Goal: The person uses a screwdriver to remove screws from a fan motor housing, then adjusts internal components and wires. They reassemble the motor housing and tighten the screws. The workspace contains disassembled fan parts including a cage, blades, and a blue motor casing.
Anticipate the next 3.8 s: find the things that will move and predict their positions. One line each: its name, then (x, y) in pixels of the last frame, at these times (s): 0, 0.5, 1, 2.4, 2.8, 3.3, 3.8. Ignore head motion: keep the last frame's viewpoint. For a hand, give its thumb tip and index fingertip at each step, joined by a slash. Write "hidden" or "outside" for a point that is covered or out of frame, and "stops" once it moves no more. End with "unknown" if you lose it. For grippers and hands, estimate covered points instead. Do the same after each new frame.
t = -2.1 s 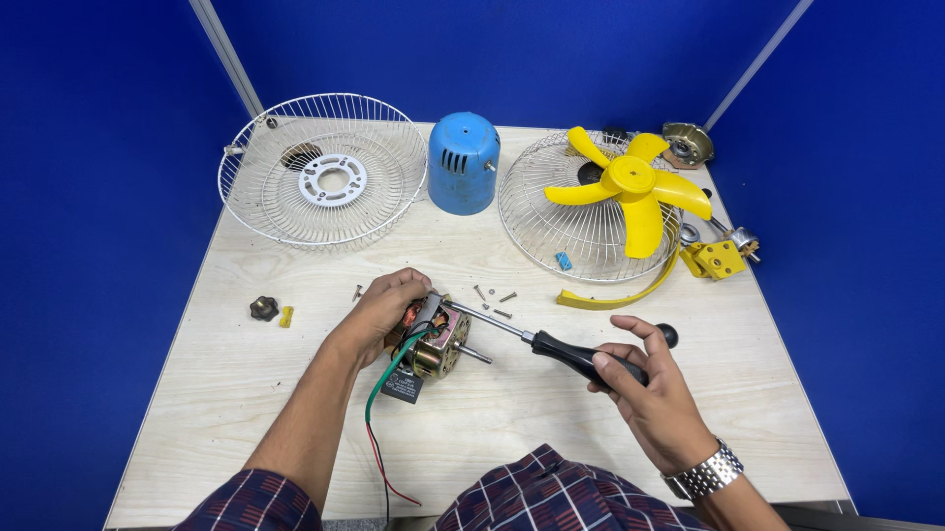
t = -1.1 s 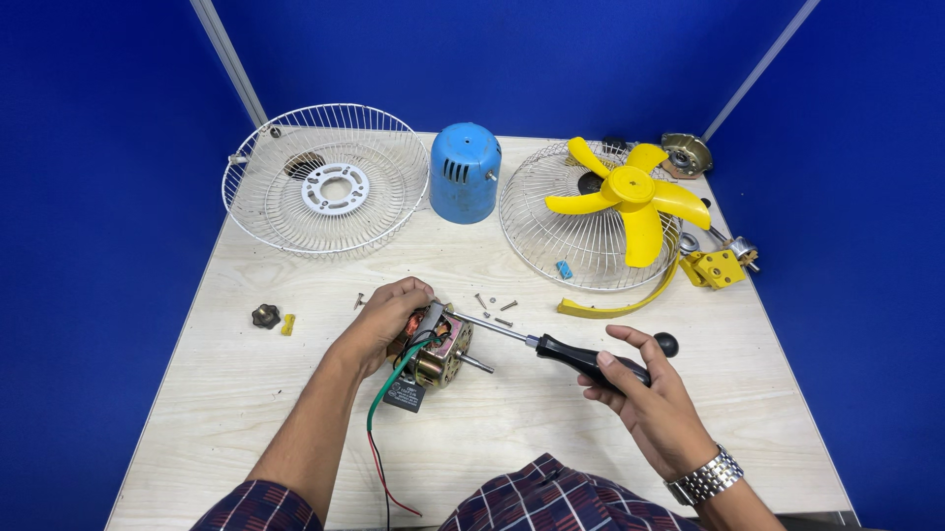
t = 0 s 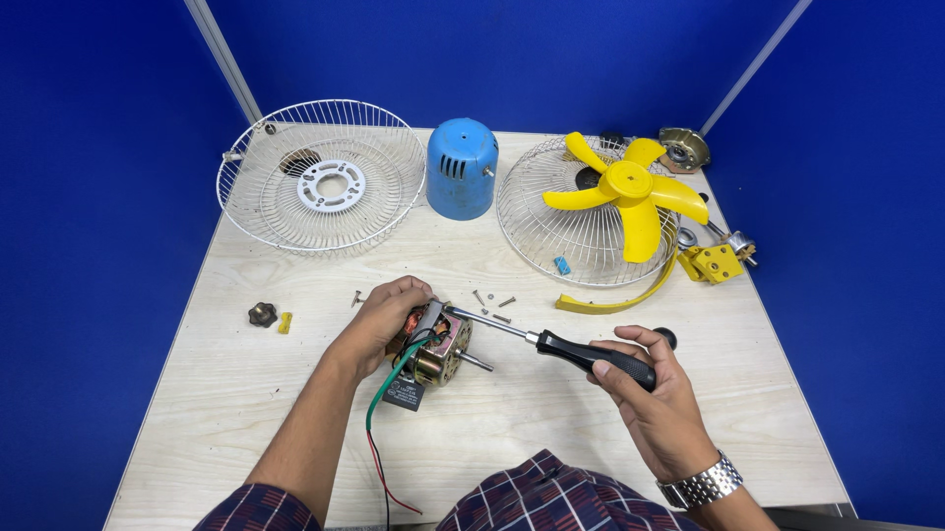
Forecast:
black-handled screwdriver: (555, 344) (552, 348) (551, 350) (556, 344) (556, 345) (557, 342) (575, 316)
right hand: (603, 367)/(617, 333) (601, 372)/(610, 340) (596, 376)/(609, 335) (596, 372)/(619, 328) (611, 347)/(613, 322) (605, 362)/(619, 322) (618, 337)/(611, 328)

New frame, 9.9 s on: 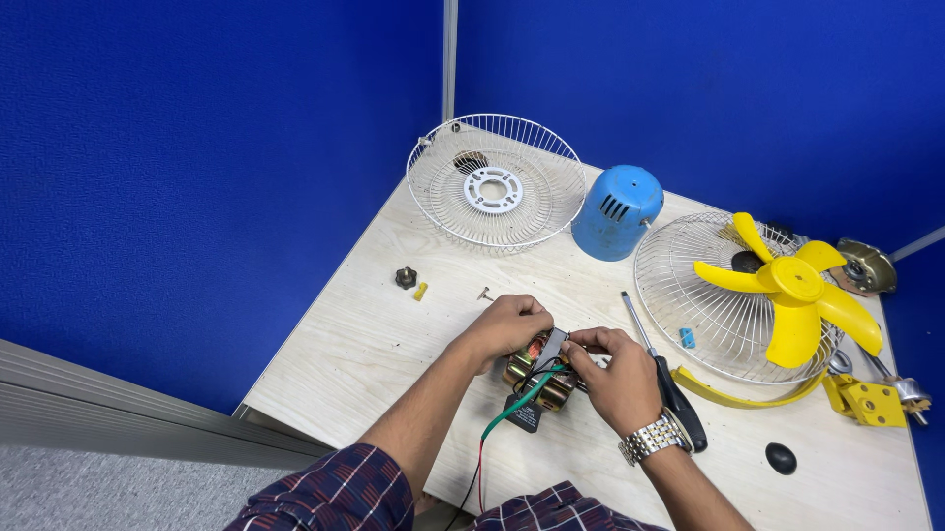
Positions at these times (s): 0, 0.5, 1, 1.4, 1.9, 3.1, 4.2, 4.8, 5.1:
left hand: (549, 324)/(548, 329) (553, 316)/(545, 329) (551, 321)/(547, 329) (550, 322)/(549, 330) (552, 321)/(547, 330) (545, 324)/(551, 330) (544, 349)/(556, 328) stops

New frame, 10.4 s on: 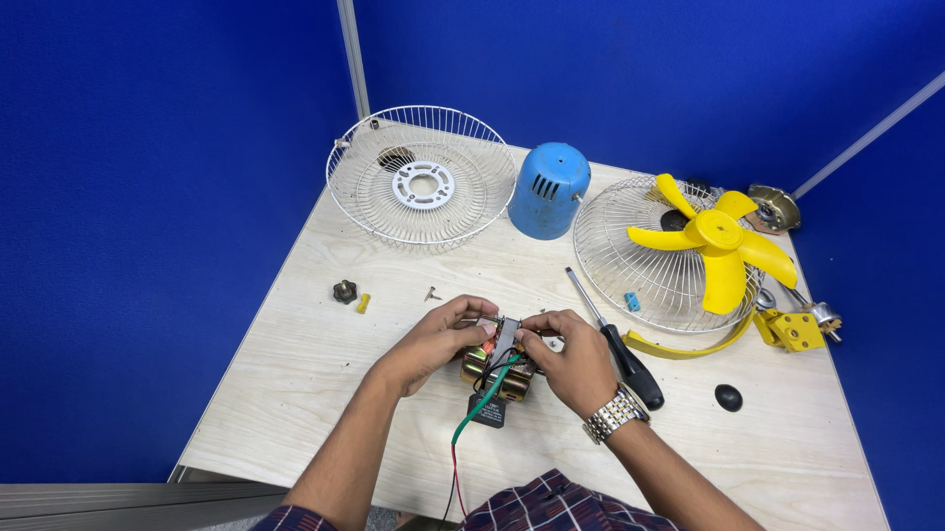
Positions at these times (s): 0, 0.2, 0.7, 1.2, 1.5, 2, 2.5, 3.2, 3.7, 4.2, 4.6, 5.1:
left hand: (492, 331)/(499, 315) (493, 332)/(502, 317) (498, 330)/(505, 318) (503, 327)/(507, 313) (502, 325)/(506, 312) (506, 305)/(501, 310) stops
right hand: (520, 336)/(527, 327) (521, 336)/(528, 327) (524, 335)/(530, 326) (529, 328)/(533, 321) (529, 326)/(533, 319) (529, 325)/(531, 317) (531, 327)/(535, 317) (535, 318)/(537, 325) (529, 319)/(532, 330) stops

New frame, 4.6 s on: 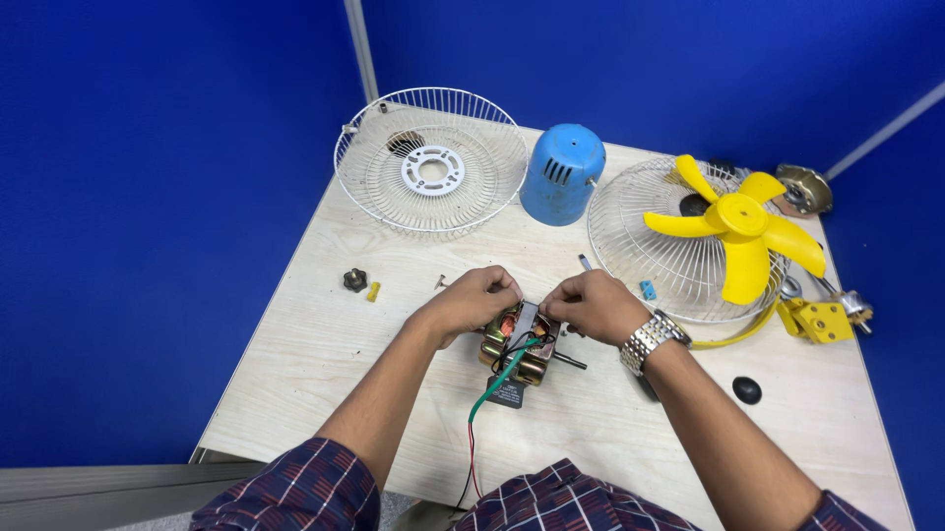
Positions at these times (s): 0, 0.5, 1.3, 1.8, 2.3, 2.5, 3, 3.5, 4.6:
left hand: (520, 295)/(519, 302) (518, 292)/(513, 302) (524, 292)/(516, 301) (516, 296)/(518, 302) (512, 305)/(520, 302) (509, 305)/(518, 302) (512, 306)/(516, 304) (518, 303)/(518, 305) (538, 287)/(514, 313)

